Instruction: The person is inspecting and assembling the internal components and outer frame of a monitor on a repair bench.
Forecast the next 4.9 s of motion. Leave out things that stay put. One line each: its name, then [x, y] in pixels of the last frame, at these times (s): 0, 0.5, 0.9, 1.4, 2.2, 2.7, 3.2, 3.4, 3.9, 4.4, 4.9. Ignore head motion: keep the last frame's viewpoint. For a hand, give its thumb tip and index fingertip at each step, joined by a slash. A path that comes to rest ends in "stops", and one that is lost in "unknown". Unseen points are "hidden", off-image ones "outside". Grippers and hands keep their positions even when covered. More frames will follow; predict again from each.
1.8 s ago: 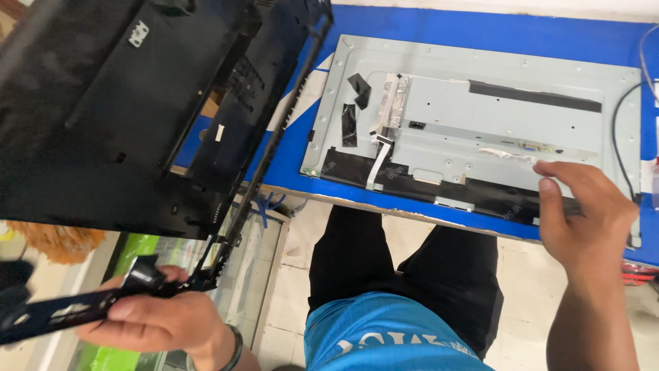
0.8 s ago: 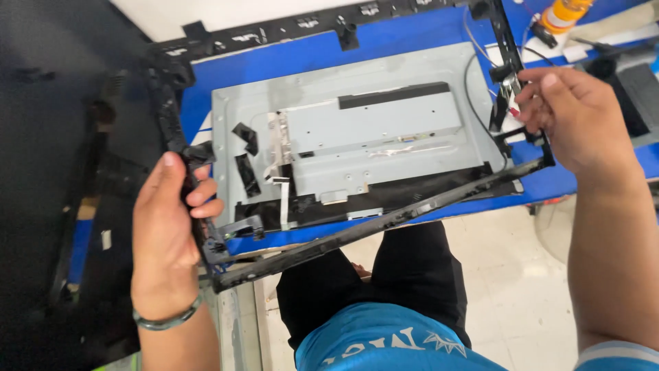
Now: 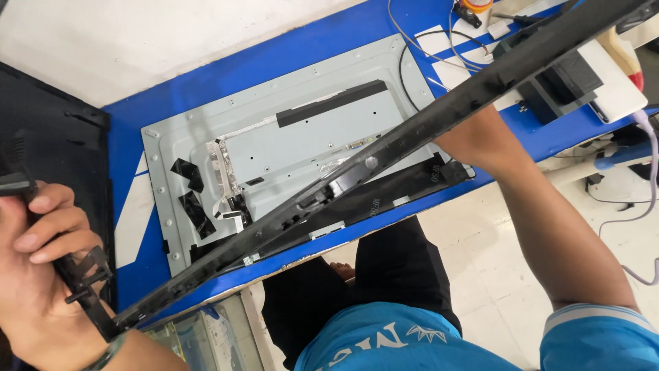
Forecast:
black plastic monitor frame: [371, 163] [371, 215] [352, 202] [337, 232] [331, 215] [335, 221] [341, 224] [336, 231] [340, 214] [336, 225] [333, 227]
black cable with white connector: [404, 82] [446, 69] [381, 66] [390, 84] [369, 58] [354, 111] [335, 175] stops
left hand: [11, 195]/[35, 191] [57, 196]/[86, 208] [109, 190]/[131, 191] [146, 175]/[159, 183] [151, 174]/[170, 182] [151, 186]/[163, 179] [163, 192]/[159, 182] [159, 192]/[148, 178] [162, 180]/[144, 163] [154, 180]/[146, 165] [167, 187]/[148, 172]
right hand: [441, 129]/[431, 118] [450, 44]/[438, 36] [436, 99]/[410, 89] [476, 67]/[462, 62] [405, 84]/[398, 80] [372, 125]/[353, 117] [478, 113]/[483, 121] [471, 131]/[472, 118] [482, 109]/[476, 95] [451, 148]/[454, 136] [452, 146]/[450, 146]

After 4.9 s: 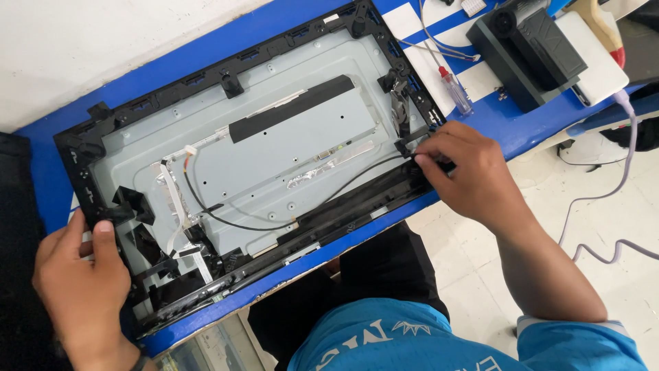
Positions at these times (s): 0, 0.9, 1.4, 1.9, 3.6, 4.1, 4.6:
black plastic monitor frame: [302, 245] [299, 245] [298, 250] [325, 242] [317, 236] [317, 228] [321, 241]
left hand: [103, 227]/[77, 212] [108, 248]/[55, 226] [106, 252]/[61, 227] [166, 324]/[143, 310] [167, 328]/[151, 315] [92, 318]/[75, 293] [108, 332]/[87, 307]
right hand: [419, 157]/[417, 157] [447, 146]/[444, 135] [447, 159]/[442, 143] [433, 196]/[428, 182] [410, 206]/[411, 180] [460, 130]/[451, 119] [464, 149]/[458, 133]

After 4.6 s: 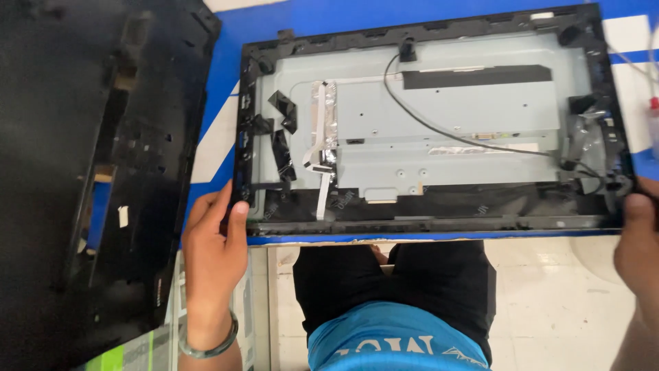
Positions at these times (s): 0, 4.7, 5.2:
black plastic monitor frame: [427, 224] [405, 236] [406, 227]
right hand: [638, 198]/[636, 179] [642, 215]/[641, 204] [645, 208]/[648, 194]

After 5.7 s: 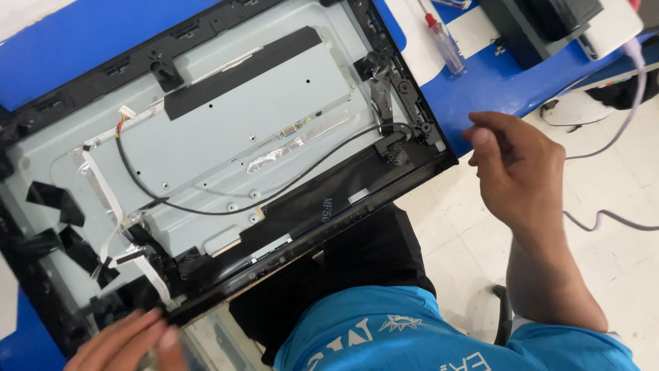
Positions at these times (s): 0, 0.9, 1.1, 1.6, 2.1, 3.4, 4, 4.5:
black plastic monitor frame: [283, 258] [317, 245] [306, 247] [293, 257] [294, 271] [289, 265] [275, 263] [282, 264]
gray metal-backed LCD panel: [216, 170] [243, 165] [235, 166] [241, 172] [249, 169] [255, 177] [247, 174] [260, 171]
left hand: [169, 321]/[164, 320] [339, 202]/[341, 183] [327, 192]/[333, 179] [434, 333]/[427, 285] [366, 231]/[367, 214] [362, 241]/[362, 253] [352, 245]/[339, 212] [350, 246]/[338, 215]
right hand: [474, 133]/[469, 119] [457, 133]/[462, 144] [453, 135]/[457, 143] [446, 120]/[455, 146] [460, 154]/[448, 147] [452, 141]/[432, 138] [460, 189]/[452, 110] [456, 184]/[446, 121]

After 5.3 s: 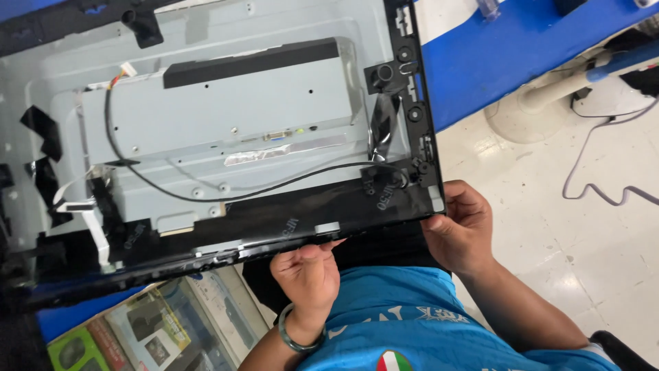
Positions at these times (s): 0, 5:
black plastic monitor frame: [232, 258] [251, 264]
left hand: [314, 247]/[324, 255] [217, 278]/[237, 252]

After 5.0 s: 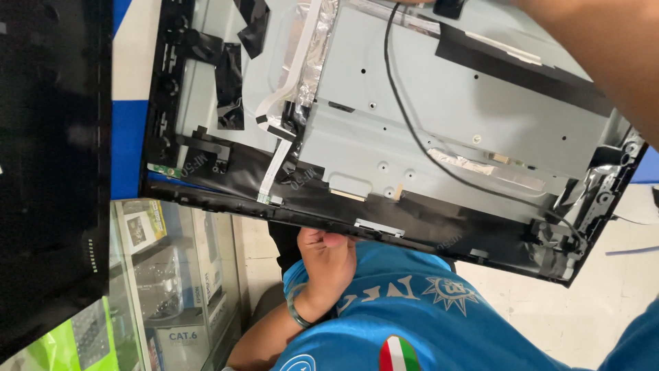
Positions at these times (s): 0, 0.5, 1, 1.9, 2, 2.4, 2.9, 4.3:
black plastic monitor frame: [355, 232] [351, 238] [357, 247] [396, 253] [402, 254] [406, 252] [409, 244] [474, 228]
gray metal-backed LCD panel: [396, 118] [391, 125] [390, 140] [426, 134] [435, 135] [443, 137] [451, 139] [463, 148]
left hand: [329, 235]/[343, 213] [380, 248]/[379, 245] [369, 255]/[372, 258] [348, 252]/[365, 251] [348, 265]/[364, 259] [267, 270]/[268, 191] outside [311, 4]/outside

